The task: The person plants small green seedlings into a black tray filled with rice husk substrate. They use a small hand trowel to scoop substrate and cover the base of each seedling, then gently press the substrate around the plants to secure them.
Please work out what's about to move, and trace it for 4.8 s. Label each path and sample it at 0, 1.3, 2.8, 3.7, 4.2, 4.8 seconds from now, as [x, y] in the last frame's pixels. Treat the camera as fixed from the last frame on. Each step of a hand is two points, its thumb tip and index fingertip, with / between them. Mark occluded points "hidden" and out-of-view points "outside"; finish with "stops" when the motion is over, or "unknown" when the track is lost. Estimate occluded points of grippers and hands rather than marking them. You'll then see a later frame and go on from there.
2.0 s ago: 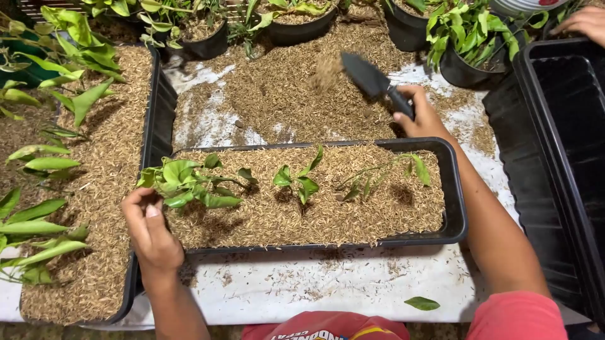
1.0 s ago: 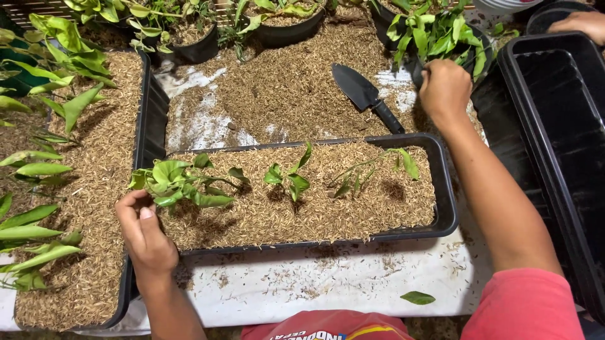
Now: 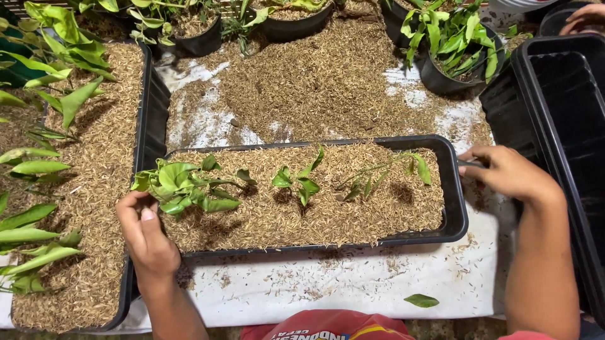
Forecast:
black hand trowel: [463, 163] [363, 135] [377, 97] [352, 151] [363, 80] [325, 131]
right hand: [461, 170]/[457, 163] [399, 122]/[381, 115] [410, 109]/[406, 102] [393, 154]/[369, 142] [416, 43]/[415, 28] [319, 75]/[324, 76]

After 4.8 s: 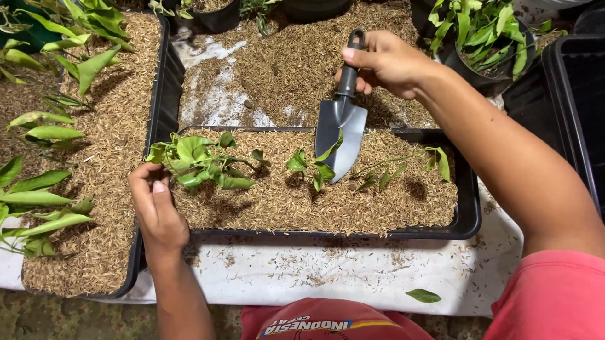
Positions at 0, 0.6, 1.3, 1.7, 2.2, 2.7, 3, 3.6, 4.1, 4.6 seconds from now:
black hand trowel: [343, 118] [391, 58] [390, 153] [373, 142] [353, 141] [389, 128] [388, 153] [479, 126] [447, 126] [447, 126]
right hand: [343, 58]/[349, 60] [419, 28]/[426, 37] [440, 153]/[449, 154] [419, 147]/[434, 146] [399, 133]/[404, 136] [440, 134]/[461, 140] [439, 159]/[453, 164] [497, 163]/[515, 161] [490, 180]/[485, 181] [471, 176]/[474, 154]

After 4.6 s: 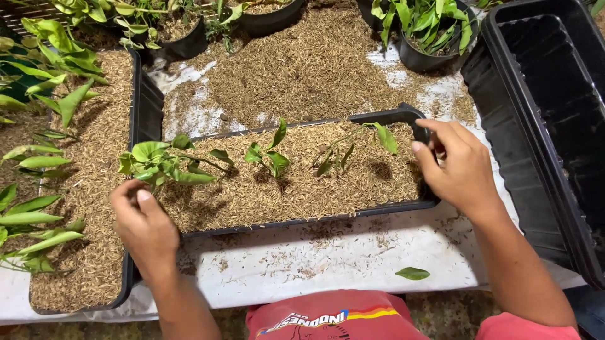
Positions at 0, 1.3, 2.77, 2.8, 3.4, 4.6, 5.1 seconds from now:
left hand: [141, 192]/[138, 184] [145, 223]/[141, 227] [123, 210]/[111, 205] [123, 209]/[111, 205] [122, 206]/[112, 201] [127, 201]/[117, 193] [128, 199]/[120, 198]
right hand: [417, 144]/[418, 124] [388, 163]/[362, 164] [358, 170]/[353, 164] [358, 171]/[355, 167] [363, 173]/[345, 164] [412, 32]/[406, 22] [402, 15]/[406, 21]

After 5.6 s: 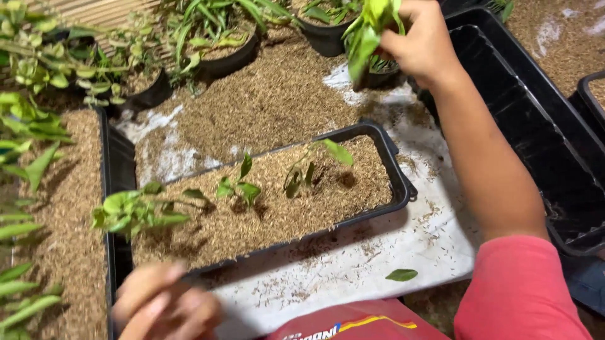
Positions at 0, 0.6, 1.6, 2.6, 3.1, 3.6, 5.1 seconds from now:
black hand trowel: [391, 147] [391, 147] [391, 147] [391, 147] [391, 147] [391, 147] [312, 93]
seedling with long bright green leaves: [372, 30] [347, 94] [336, 152] [329, 159] [328, 159] stops
left hand: [205, 292]/[156, 301] [349, 143]/[311, 81] [309, 146]/[313, 119] [329, 183]/[322, 158] [334, 182]/[314, 149] [333, 178]/[311, 146] [326, 176]/[315, 146]
right hand: [377, 35]/[376, 38] [337, 103]/[342, 60] [349, 165]/[323, 138] [340, 168]/[335, 157] [334, 174]/[332, 160] [333, 162]/[326, 154] [320, 97]/[315, 89]

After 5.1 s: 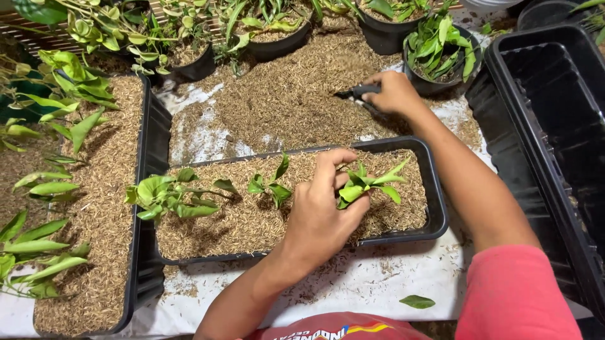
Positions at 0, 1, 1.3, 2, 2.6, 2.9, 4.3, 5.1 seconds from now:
black hand trowel: [357, 93] [409, 98] [428, 159] [448, 206] [456, 121] [436, 143] [463, 164] [439, 185]
seedling with long bright green leaves: [365, 183] [365, 171] [364, 171] [363, 176] stops
right hand: [364, 97]/[360, 88] [443, 120]/[435, 96] [468, 175]/[450, 149] [499, 208]/[472, 188] [498, 139]/[487, 116] [440, 151]/[430, 148] [504, 179]/[488, 156] [489, 198]/[470, 172]

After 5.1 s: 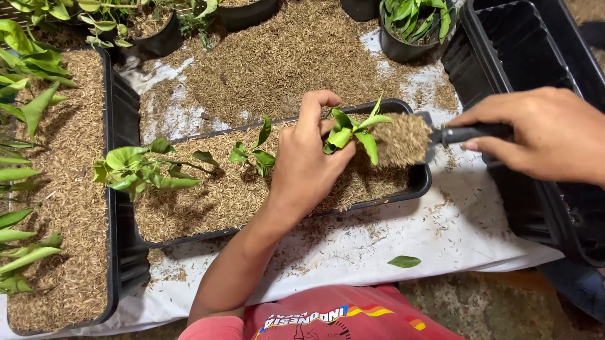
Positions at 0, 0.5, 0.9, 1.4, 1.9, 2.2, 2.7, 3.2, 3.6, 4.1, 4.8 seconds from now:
black hand trowel: [423, 137] [424, 95] [487, 72] [418, 167] [471, 128] [451, 87] [388, 79] [381, 64] [423, 95] [423, 149] [465, 102]
left hand: [350, 141]/[341, 105] [352, 138]/[342, 105] [352, 139]/[343, 101] [353, 140]/[345, 102] [351, 145]/[344, 103] [353, 158]/[337, 111] [310, 171]/[311, 166] [320, 160]/[357, 105] [320, 149]/[351, 120] [309, 144]/[324, 126] [288, 171]/[348, 126]
right hand: [471, 146]/[451, 123] [485, 112]/[465, 84] [493, 84]/[486, 86] [388, 169]/[382, 164] [444, 129]/[457, 133] [419, 98]/[423, 92] [367, 98]/[357, 89] [365, 83]/[361, 74] [395, 107]/[391, 99] [392, 152]/[386, 150] [430, 112]/[433, 105]

